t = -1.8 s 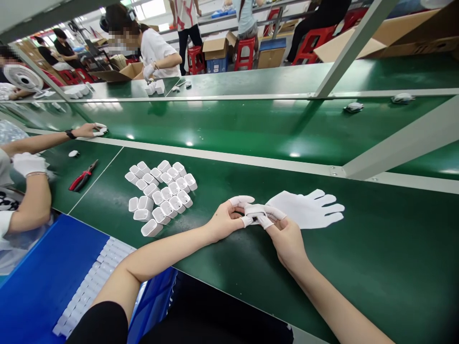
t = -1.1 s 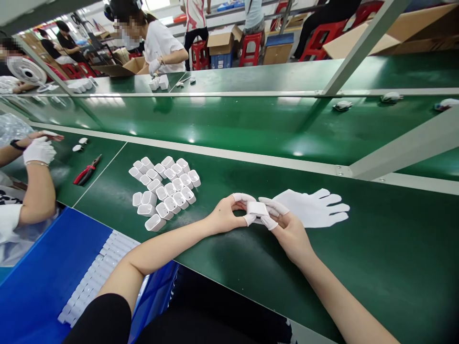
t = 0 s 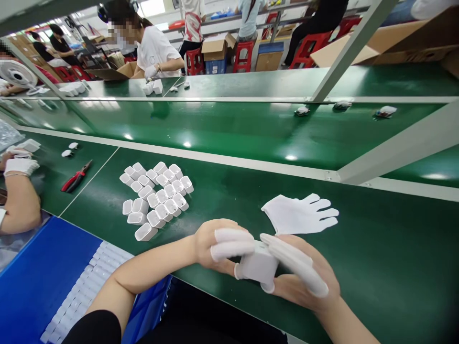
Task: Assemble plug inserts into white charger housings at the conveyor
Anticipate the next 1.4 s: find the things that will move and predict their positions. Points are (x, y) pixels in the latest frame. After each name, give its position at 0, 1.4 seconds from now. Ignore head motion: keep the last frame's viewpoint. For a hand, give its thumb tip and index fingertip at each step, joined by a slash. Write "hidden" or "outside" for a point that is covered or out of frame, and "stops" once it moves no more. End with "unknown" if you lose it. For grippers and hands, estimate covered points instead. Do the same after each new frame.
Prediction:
assembled white charger: (258, 265) (274, 150)
right hand: (259, 265)/(261, 252) (269, 153)/(277, 151)

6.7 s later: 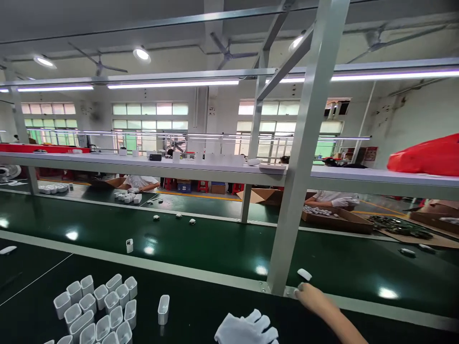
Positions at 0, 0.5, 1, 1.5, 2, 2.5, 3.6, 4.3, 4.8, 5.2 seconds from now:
hollow white charger housing: (164, 310) (164, 310) (164, 310) (164, 299) (179, 333) outside outside outside hidden hidden
plug insert with circuit board: (304, 274) (290, 267) (255, 312) (207, 320) hidden hidden outside outside outside outside
right hand: (290, 287)/(293, 293) (286, 268)/(292, 275) (264, 294)/(253, 286) (221, 307)/(217, 309) unknown

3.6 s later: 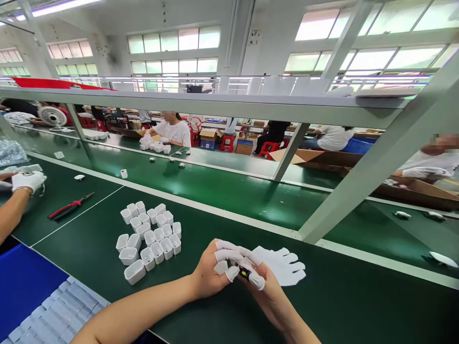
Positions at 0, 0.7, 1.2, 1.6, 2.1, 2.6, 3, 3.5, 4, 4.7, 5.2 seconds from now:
right hand: (250, 271)/(236, 247) (242, 266)/(231, 249) (242, 258)/(231, 263) (246, 260)/(232, 269) (246, 261)/(236, 271) (245, 280)/(250, 255) (241, 277)/(242, 253) (240, 280)/(238, 258) (241, 278)/(234, 260) (239, 280)/(232, 263) (238, 282)/(232, 262)

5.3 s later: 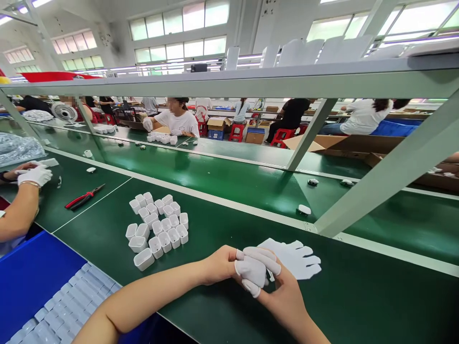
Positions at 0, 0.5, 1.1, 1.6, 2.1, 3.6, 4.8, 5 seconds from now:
left hand: (257, 275)/(258, 278) (256, 289)/(253, 277) (258, 273)/(259, 283) (255, 287)/(255, 280) (254, 266)/(257, 278) (243, 258)/(259, 282) stops

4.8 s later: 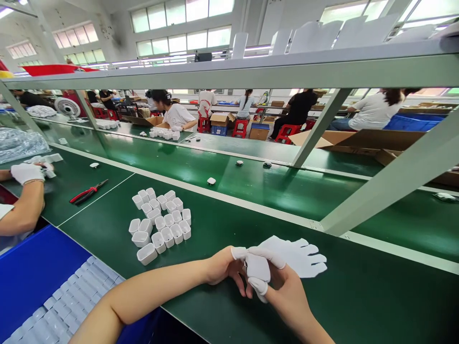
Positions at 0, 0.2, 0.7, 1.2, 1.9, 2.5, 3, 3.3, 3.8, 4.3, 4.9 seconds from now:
hollow white charger housing: hidden hidden hidden (233, 263) (245, 256) stops
plug insert with circuit board: (257, 268) (260, 268) (261, 268) (262, 253) (259, 247) (249, 250) stops
left hand: (253, 257)/(256, 281) (252, 256)/(256, 281) (254, 260)/(257, 284) (235, 254)/(247, 245) (244, 272)/(247, 252) (243, 266)/(247, 248) (243, 267)/(245, 252) stops
right hand: (249, 274)/(249, 253) (251, 274)/(249, 253) (252, 273)/(247, 247) (262, 251)/(252, 239) (256, 255)/(258, 233) (250, 258)/(249, 237) (251, 259)/(247, 237) stops

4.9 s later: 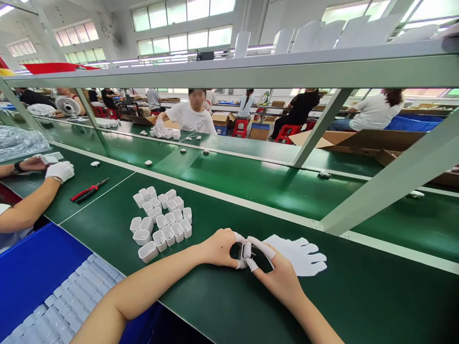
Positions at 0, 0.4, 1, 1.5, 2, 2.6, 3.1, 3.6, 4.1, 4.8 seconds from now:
left hand: (245, 268)/(246, 252) (244, 268)/(243, 253) (244, 267)/(244, 252) (243, 267)/(246, 251) (244, 268)/(245, 252) (245, 269)/(247, 252) (244, 269)/(245, 252) (243, 268)/(245, 253) (243, 269)/(245, 252) (243, 263)/(256, 245)

